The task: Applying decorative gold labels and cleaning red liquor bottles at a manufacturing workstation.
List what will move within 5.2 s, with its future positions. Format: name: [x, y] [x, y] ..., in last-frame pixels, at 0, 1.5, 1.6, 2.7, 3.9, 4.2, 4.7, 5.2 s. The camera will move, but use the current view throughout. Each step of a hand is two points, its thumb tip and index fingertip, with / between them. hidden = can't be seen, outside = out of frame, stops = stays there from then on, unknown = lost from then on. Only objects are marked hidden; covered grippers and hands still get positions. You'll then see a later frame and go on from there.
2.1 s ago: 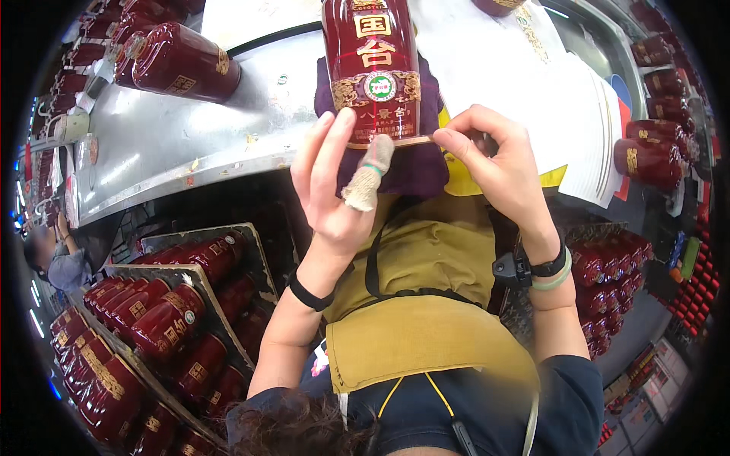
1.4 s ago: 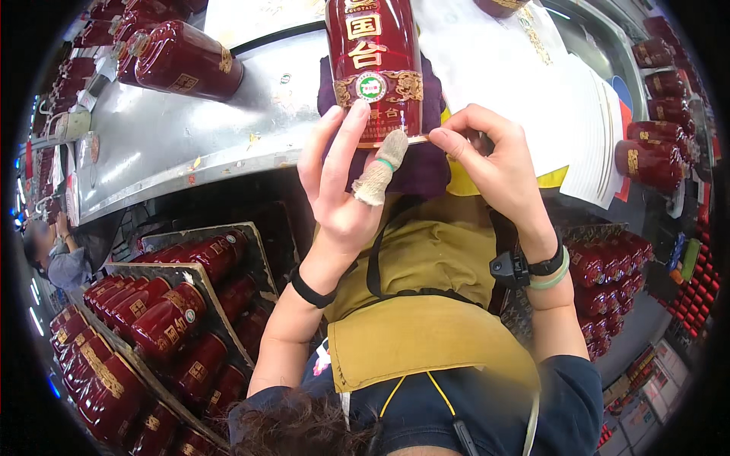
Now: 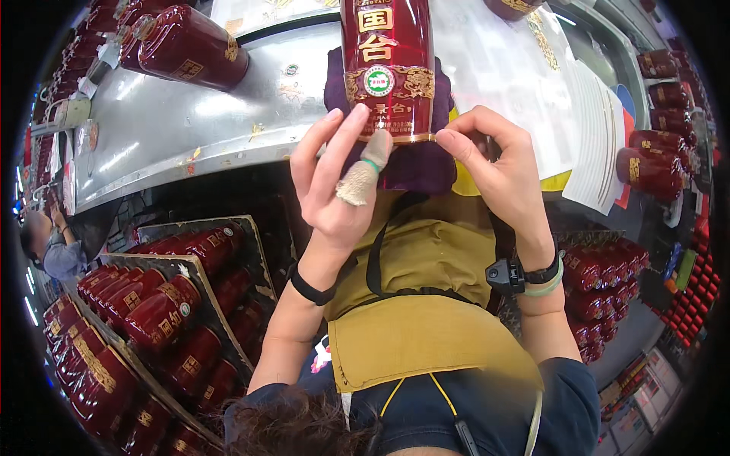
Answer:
dark green scraper card: [489, 148] [486, 144] [486, 144] [484, 143] [492, 129] [462, 131] [463, 131] [444, 147]
thin gold decal strip: [411, 139] [416, 139] [416, 140] [409, 138] [406, 140] [390, 140] [389, 139] [405, 137]
left hand: [382, 139]/[378, 128] [377, 136]/[377, 120] [378, 135]/[379, 120] [377, 138]/[377, 123] [368, 138]/[363, 123] [358, 140]/[344, 119] [353, 141]/[341, 118] [365, 151]/[348, 120]
right hand: [440, 139]/[448, 139] [437, 137]/[444, 137] [436, 137]/[444, 137] [435, 137]/[442, 137] [447, 118]/[457, 120] [412, 126]/[428, 120] [416, 129]/[422, 124] [454, 113]/[434, 107]

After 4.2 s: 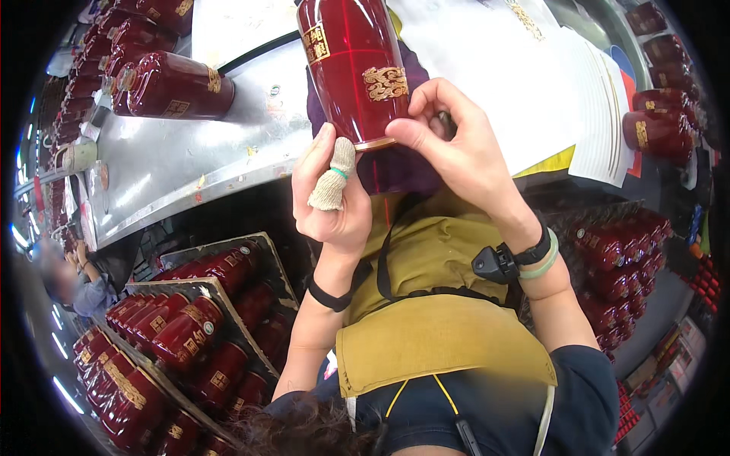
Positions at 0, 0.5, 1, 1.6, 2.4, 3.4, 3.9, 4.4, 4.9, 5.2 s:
dark green scraper card: [445, 123] [447, 123] [428, 143] [404, 170] [419, 155] [418, 156] [433, 151] [466, 138] [472, 121] [479, 132]
thin gold decal strip: [374, 145] [374, 144] [391, 139] [365, 145] [369, 143] [365, 143] [371, 141] [373, 141] stops
left hand: [345, 150]/[326, 132] [341, 151]/[323, 132] [356, 159]/[331, 132] [360, 145]/[340, 108] [363, 136]/[315, 95] [360, 141]/[322, 88] [359, 140]/[322, 97] [357, 140]/[310, 91] [333, 119]/[286, 75] [361, 17]/[355, 27]
right hand: [392, 128]/[410, 119] [397, 130]/[405, 123] [431, 107]/[413, 104] [409, 130]/[409, 121] [420, 122]/[420, 117] [415, 122]/[415, 116] [433, 117]/[434, 114] [475, 111]/[472, 100] [481, 93]/[471, 89] [466, 102]/[464, 92]

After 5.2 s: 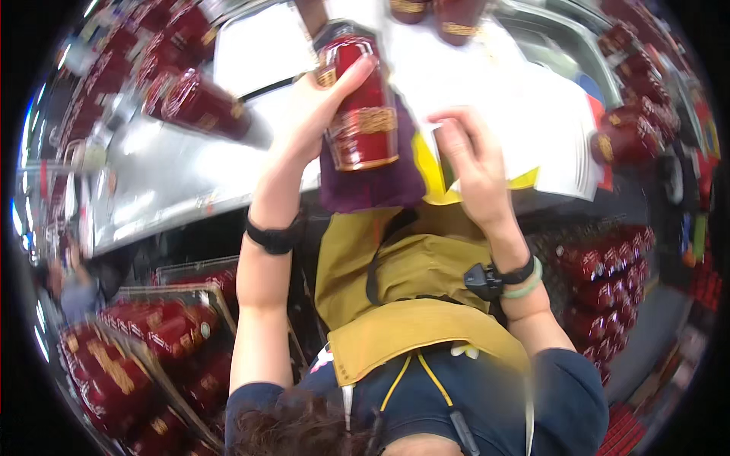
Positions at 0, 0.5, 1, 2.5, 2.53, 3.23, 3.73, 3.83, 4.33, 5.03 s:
red liquor bottle with gold lettering: [358, 100] [458, 190] [538, 378] hidden hidden hidden hidden hidden [571, 252] [571, 252]
red liquor bottle with gold lettering: [157, 96] hidden hidden [180, 108] [180, 108] [304, 168] [370, 111] [362, 110] [347, 114] [360, 106]
dark green scraper card: [445, 154] [538, 216] hidden hidden hidden hidden hidden hidden hidden hidden
left hand: [358, 69]/[351, 76] [463, 243]/[473, 159] [514, 221]/[544, 194] [179, 108]/[168, 102] [180, 109]/[170, 105] [224, 138]/[294, 88] [324, 85]/[351, 87] [323, 85]/[345, 88] [360, 169]/[307, 106] [370, 164]/[336, 113]
right hand: [433, 131]/[432, 124] [525, 222]/[533, 205] [556, 391]/[552, 394] [549, 141]/[549, 134] [541, 139]/[541, 132] [341, 233]/[334, 107] [367, 179]/[401, 76] [366, 171]/[394, 74] [552, 94]/[556, 77] [550, 65]/[549, 60]

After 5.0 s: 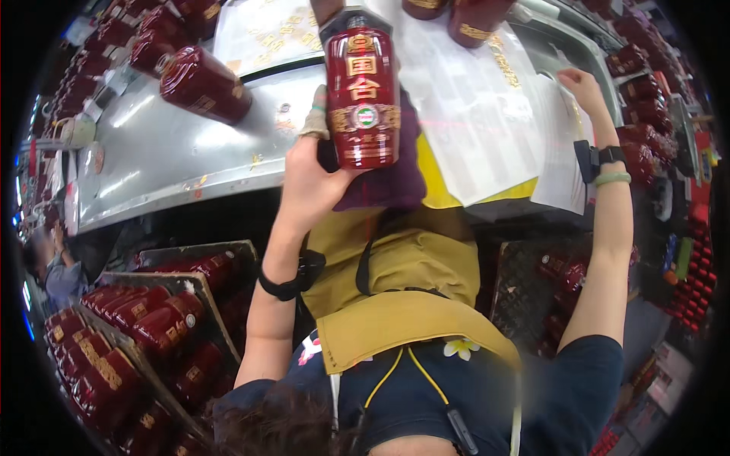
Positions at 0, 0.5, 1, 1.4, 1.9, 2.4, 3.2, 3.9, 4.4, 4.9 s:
dark green scraper card: hidden hidden hidden [413, 169] [436, 163] [410, 166] [430, 163] stops
thin gold decal strip: hidden hidden [502, 92] [369, 169] [388, 158] [368, 165] stops
left hand: [368, 159]/[338, 101] [357, 162]/[322, 99] [376, 164]/[319, 101] [385, 191]/[323, 109] [347, 157]/[320, 111] [353, 158]/[322, 113] [348, 159]/[319, 115] [348, 161]/[320, 116] [356, 169]/[349, 156] [348, 165]/[347, 154]
right hand: [558, 76]/[558, 71] [553, 86]/[553, 80] [523, 96]/[511, 90] [394, 170]/[393, 148] [403, 165]/[404, 146] [381, 164]/[388, 149] [388, 161]/[403, 162] stops

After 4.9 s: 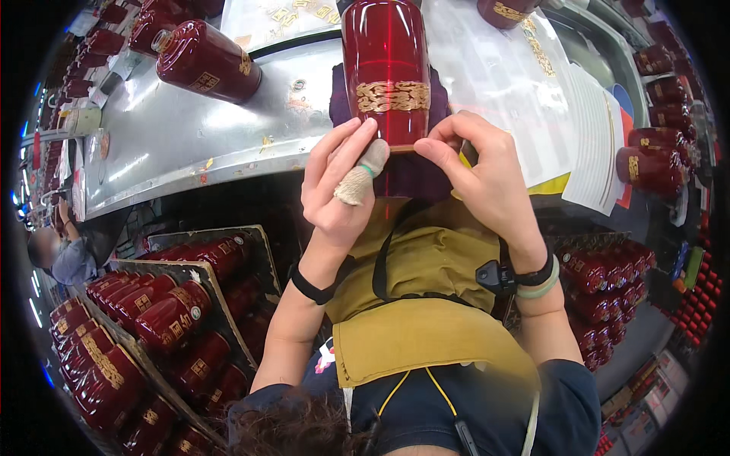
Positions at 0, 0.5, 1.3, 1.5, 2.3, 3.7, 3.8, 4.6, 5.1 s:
thin gold decal strip: [401, 148] [409, 147] [408, 149] [418, 145] [419, 146] [405, 150] stops
left hand: [374, 147]/[374, 135] [372, 150]/[373, 130] [371, 150]/[367, 130] [376, 146]/[385, 128] [387, 149]/[381, 126] [375, 144]/[369, 128] [373, 145]/[364, 129] [370, 146]/[357, 132] [372, 148]/[368, 132]
right hand: [421, 143]/[435, 146] [436, 147]/[445, 149] [439, 146]/[448, 148] [440, 141]/[449, 144] [440, 143]/[449, 144] [435, 144]/[447, 143] [434, 145]/[446, 144] [433, 146]/[443, 142] [427, 143]/[439, 140]

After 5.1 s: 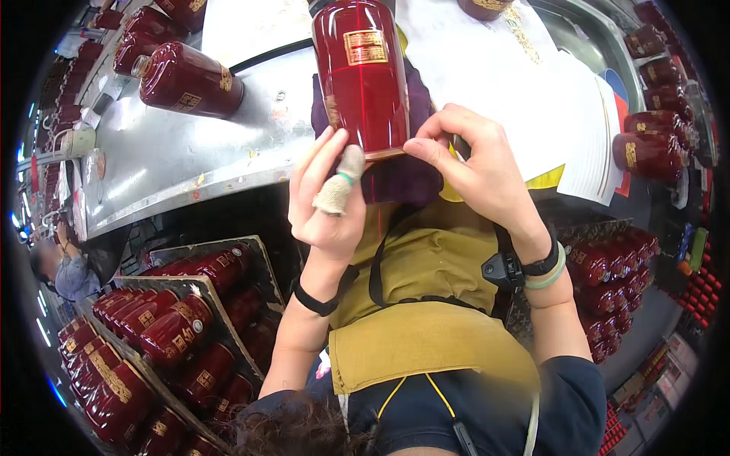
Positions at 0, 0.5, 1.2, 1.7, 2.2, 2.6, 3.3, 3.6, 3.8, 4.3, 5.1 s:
dark green scraper card: [460, 146] [456, 146] [441, 145] [440, 146] [440, 161] [432, 165] [418, 173] [410, 179] [414, 177] [437, 156] [445, 163]
thin gold decal strip: [384, 154] [391, 152] [374, 155] [372, 155] [362, 154] [383, 151] [369, 152] [376, 153] [369, 152] [377, 151] [387, 152]
left hand: [357, 154]/[350, 139] [361, 155]/[363, 141] [342, 162]/[328, 136] [343, 160]/[328, 135] [371, 163]/[342, 130] [364, 162]/[350, 126] [353, 151]/[333, 114] [369, 148]/[353, 105] [361, 149]/[330, 103] [377, 157]/[334, 104] [369, 153]/[324, 91]
right hand: [412, 146]/[424, 141] [409, 147]/[420, 141] [392, 145]/[409, 143] [394, 145]/[406, 145] [432, 132]/[426, 122] [436, 134]/[433, 124] [417, 141]/[419, 137] [415, 142]/[416, 139] [418, 139]/[419, 136] [445, 125]/[442, 120] [445, 132]/[445, 125]

